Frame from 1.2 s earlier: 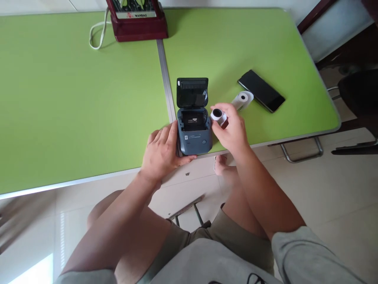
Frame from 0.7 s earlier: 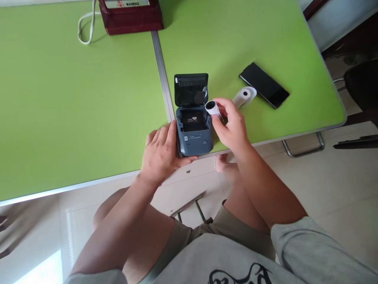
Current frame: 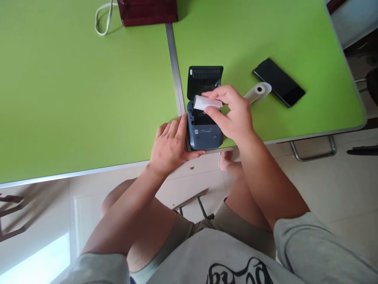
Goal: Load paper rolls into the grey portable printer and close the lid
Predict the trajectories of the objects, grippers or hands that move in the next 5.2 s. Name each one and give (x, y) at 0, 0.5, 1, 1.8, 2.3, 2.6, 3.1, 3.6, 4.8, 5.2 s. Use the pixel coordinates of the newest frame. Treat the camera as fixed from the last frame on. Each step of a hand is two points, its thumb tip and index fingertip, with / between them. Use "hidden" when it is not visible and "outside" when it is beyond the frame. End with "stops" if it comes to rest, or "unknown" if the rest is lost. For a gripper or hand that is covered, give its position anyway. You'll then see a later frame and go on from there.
paper roll with wide black core: (207, 103) (202, 114) (206, 121) (208, 132) stops
left hand: (209, 154)/(187, 114) (209, 152)/(190, 113) (208, 153)/(201, 124) (208, 153)/(200, 123) (209, 153)/(194, 116) (209, 153)/(187, 112) (212, 153)/(191, 116) (213, 154)/(188, 112) unknown
right hand: (207, 108)/(207, 104) (208, 116)/(208, 120) (224, 102)/(224, 99) (206, 114)/(205, 100) (204, 118)/(199, 104) (213, 109)/(203, 102) (213, 111)/(206, 103) (215, 111)/(207, 101) (223, 104)/(212, 94) (207, 129)/(209, 98)

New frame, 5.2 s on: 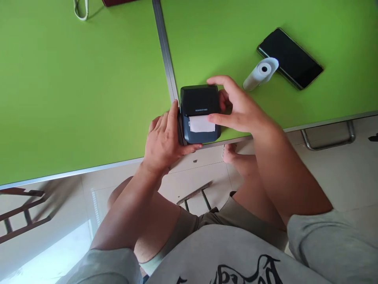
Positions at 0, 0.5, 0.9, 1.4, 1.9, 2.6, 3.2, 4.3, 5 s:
grey portable printer: (201, 114) (199, 107) stops
paper roll with wide black core: (201, 123) (201, 123) (200, 109) (202, 106) (250, 76) (225, 77) (228, 72) stops
paper roll with narrow core: (261, 73) (261, 73) (261, 73) (261, 73) (261, 73) (261, 73) (261, 73) (263, 61) (202, 91)
right hand: (203, 121)/(204, 84) (206, 73)/(206, 71) (202, 100)/(193, 99) (206, 106)/(192, 88) (224, 78)/(233, 86) (222, 91)/(218, 70) (281, 62)/(279, 33) (251, 74)/(263, 42) (210, 98)/(198, 88)

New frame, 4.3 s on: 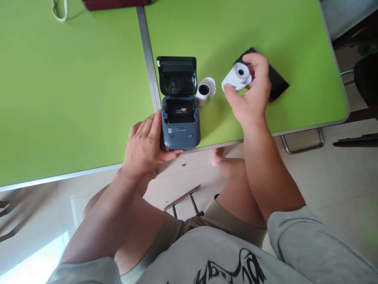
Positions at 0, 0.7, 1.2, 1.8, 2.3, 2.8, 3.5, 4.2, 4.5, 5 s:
grey portable printer: (180, 114) (180, 114) (180, 114) (180, 113) (182, 114) (182, 122) stops
paper roll with narrow core: (237, 77) (181, 101) (180, 107) (176, 118) (182, 122) (182, 132) stops
left hand: (186, 154)/(164, 109) (186, 156)/(163, 113) (186, 157)/(163, 112) (186, 155)/(177, 122) (185, 154)/(180, 129) (185, 154)/(175, 123) (188, 156)/(165, 112) (156, 107)/(139, 117) (113, 77)/(115, 112) (138, 120)/(136, 136)
right hand: (228, 87)/(236, 61) (190, 108)/(179, 98) (187, 108)/(183, 109) (182, 129)/(182, 134) (189, 88)/(189, 51) (189, 106)/(210, 123) (194, 105)/(200, 117) (193, 105)/(193, 100) stops

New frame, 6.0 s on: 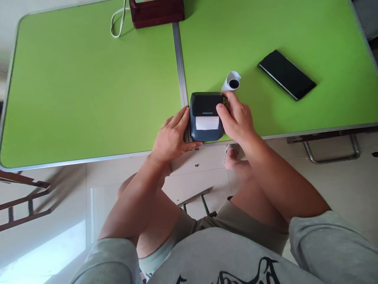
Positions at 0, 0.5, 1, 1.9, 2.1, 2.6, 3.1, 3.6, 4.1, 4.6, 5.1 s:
paper roll with wide black core: (232, 83) (232, 83) (232, 83) (232, 83) (232, 83) (232, 83) (232, 83) (232, 83) (232, 83) (230, 101) (231, 103)
paper roll with narrow core: (207, 123) (207, 123) (207, 123) (210, 114) (209, 114) (240, 92) (255, 85) (263, 81) (267, 81) stops
right hand: (215, 103)/(216, 98) (219, 100)/(218, 97) (213, 108)/(218, 92) (208, 112)/(202, 100) (211, 112)/(204, 103) (239, 98)/(240, 81) unknown

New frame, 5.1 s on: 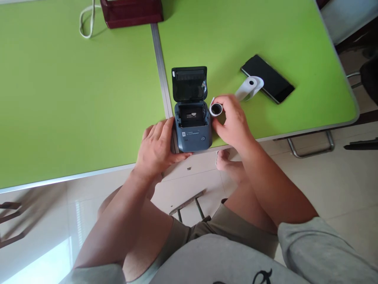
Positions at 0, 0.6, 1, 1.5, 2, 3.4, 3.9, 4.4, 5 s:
grey portable printer: (193, 118) (193, 118) (193, 118) (193, 118) (193, 118) (194, 126) stops
paper roll with wide black core: (216, 110) (217, 110) (226, 97) (196, 106) (193, 111) (196, 134) stops
left hand: (194, 152)/(175, 119) (194, 152)/(175, 119) (195, 152)/(174, 119) (196, 155)/(176, 119) (196, 154)/(176, 119) (194, 155)/(184, 119) (195, 154)/(175, 116) stops
right hand: (216, 120)/(210, 108) (215, 117)/(212, 99) (216, 95)/(217, 78) (198, 112)/(192, 105) (197, 113)/(192, 114) (194, 118)/(192, 103) (203, 106)/(199, 101) stops

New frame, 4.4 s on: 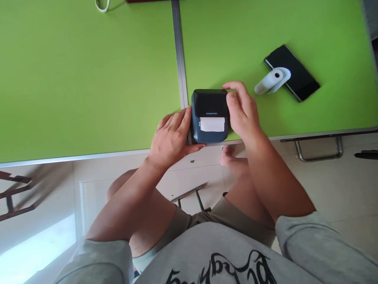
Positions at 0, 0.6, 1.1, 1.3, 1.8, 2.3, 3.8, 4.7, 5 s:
grey portable printer: (210, 115) (210, 115) (210, 116) (210, 115) (210, 115) (210, 115) (210, 107) stops
paper roll with wide black core: (212, 124) (212, 124) (212, 124) (212, 124) (212, 124) (212, 124) (254, 91) (242, 87) (242, 87)
left hand: (210, 148)/(191, 107) (212, 145)/(190, 105) (211, 144)/(192, 104) (211, 143)/(193, 106) (213, 145)/(192, 106) (140, 97)/(181, 102) (178, 129)/(169, 138) (179, 136)/(175, 140) (178, 137)/(177, 139)
right hand: (229, 94)/(219, 91) (227, 95)/(216, 90) (229, 94)/(217, 88) (229, 98)/(217, 85) (212, 120)/(219, 84) (230, 83)/(239, 64) (234, 90)/(235, 96) (263, 88)/(268, 60) (259, 90)/(271, 72)

